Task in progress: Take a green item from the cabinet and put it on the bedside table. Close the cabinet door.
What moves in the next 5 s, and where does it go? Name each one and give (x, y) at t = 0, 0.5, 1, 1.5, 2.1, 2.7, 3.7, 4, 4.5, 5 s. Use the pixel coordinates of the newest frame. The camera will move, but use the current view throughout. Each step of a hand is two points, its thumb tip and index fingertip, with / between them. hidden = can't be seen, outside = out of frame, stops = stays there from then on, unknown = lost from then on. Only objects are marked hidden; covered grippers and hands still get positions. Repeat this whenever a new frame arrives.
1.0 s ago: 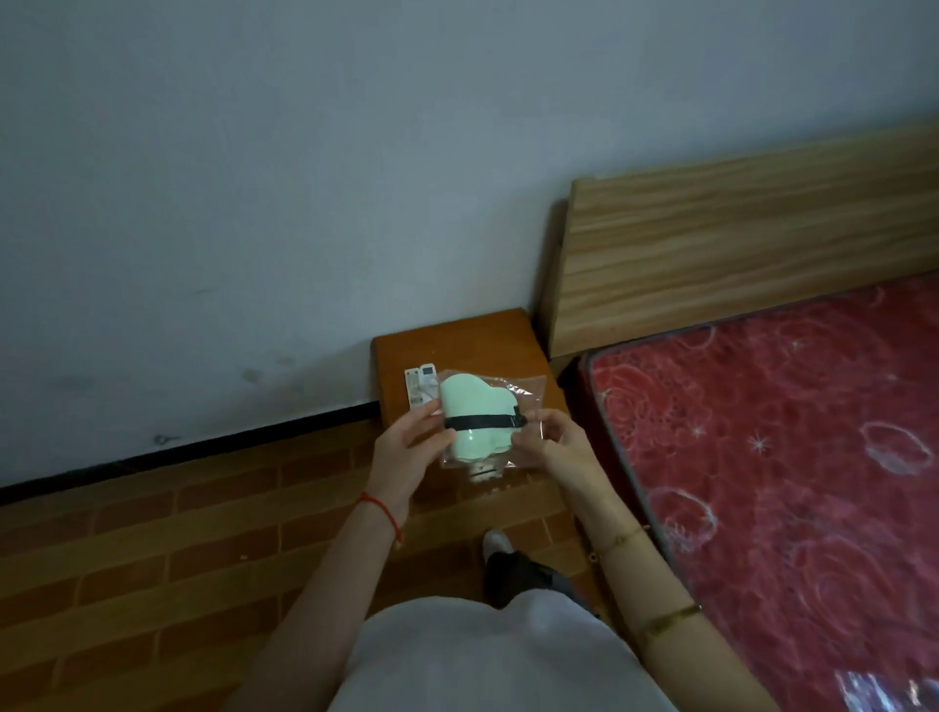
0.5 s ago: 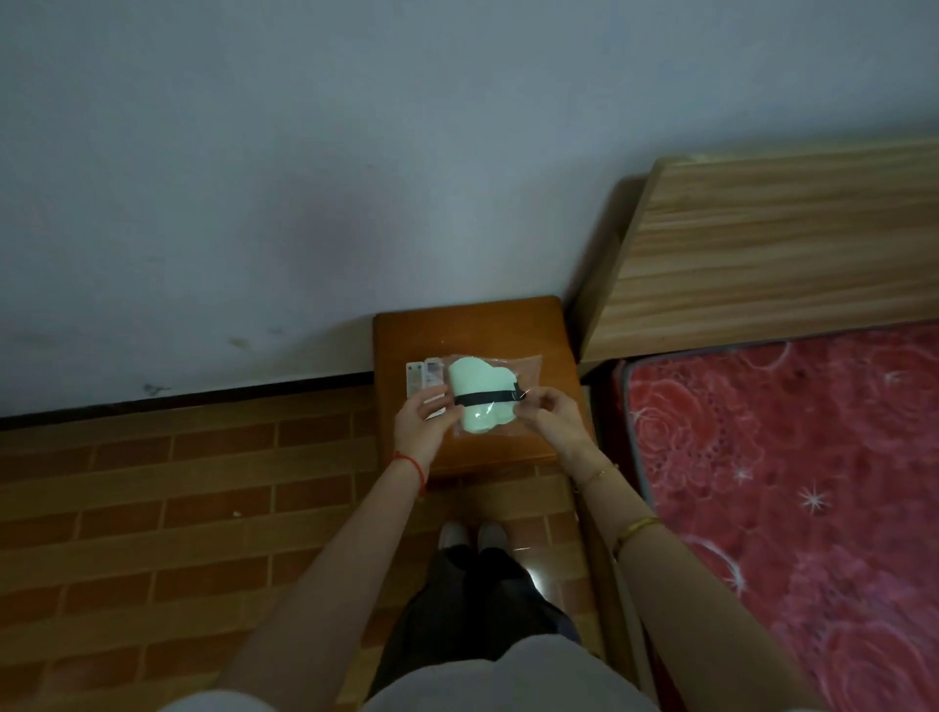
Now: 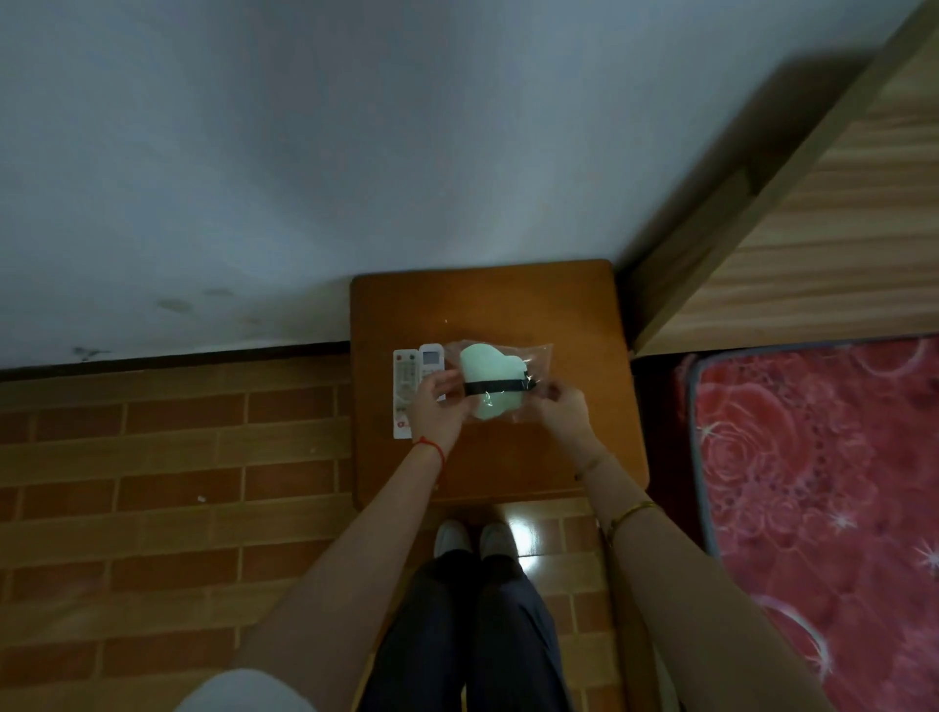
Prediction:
green cloud-shaped item in clear bag: (494, 380) (505, 387) (512, 390) (512, 390) (512, 390) (512, 390) hidden hidden hidden hidden
left hand: (481, 399)/(460, 374) (481, 407)/(466, 387) (458, 426)/(451, 395) (377, 542)/(357, 453) outside unknown
right hand: (524, 403)/(531, 391) (538, 404)/(543, 398) (562, 396)/(559, 379) (552, 496)/(559, 407) outside/(178, 646) unknown

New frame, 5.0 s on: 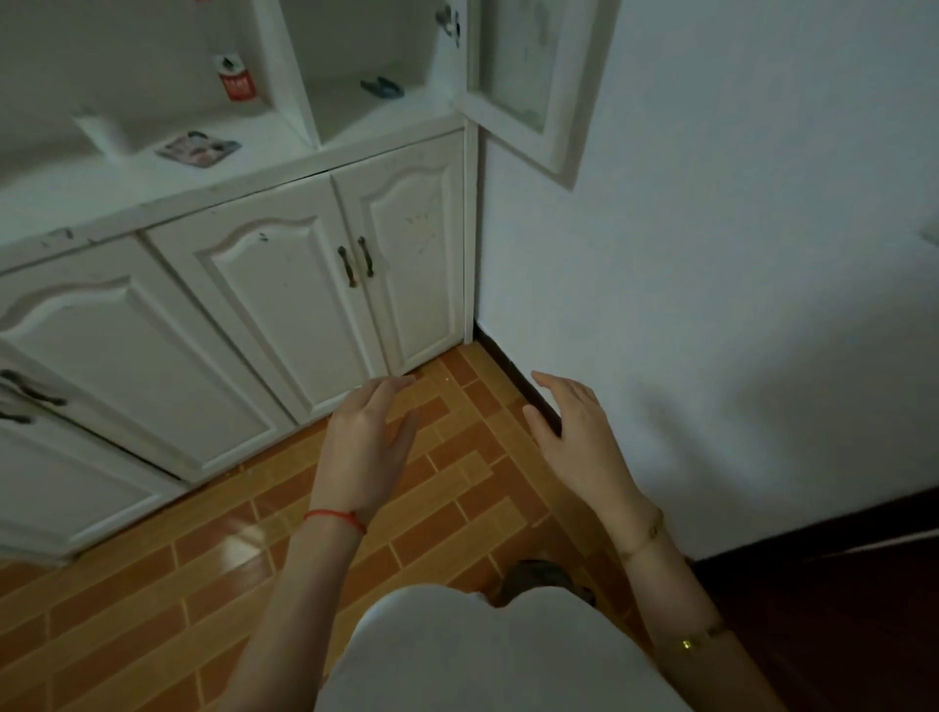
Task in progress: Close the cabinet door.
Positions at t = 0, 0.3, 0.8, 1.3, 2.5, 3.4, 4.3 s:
white glass-paneled cabinet door: (525, 66) (525, 66) (525, 66) (525, 66) outside outside outside
left hand: (412, 413)/(412, 383) (402, 341)/(400, 317) (405, 201)/(403, 180) (433, 104)/(434, 83) outside outside outside
right hand: (529, 403)/(533, 371) (501, 336)/(505, 311) (476, 194)/(477, 175) (483, 110)/(489, 90) outside outside outside

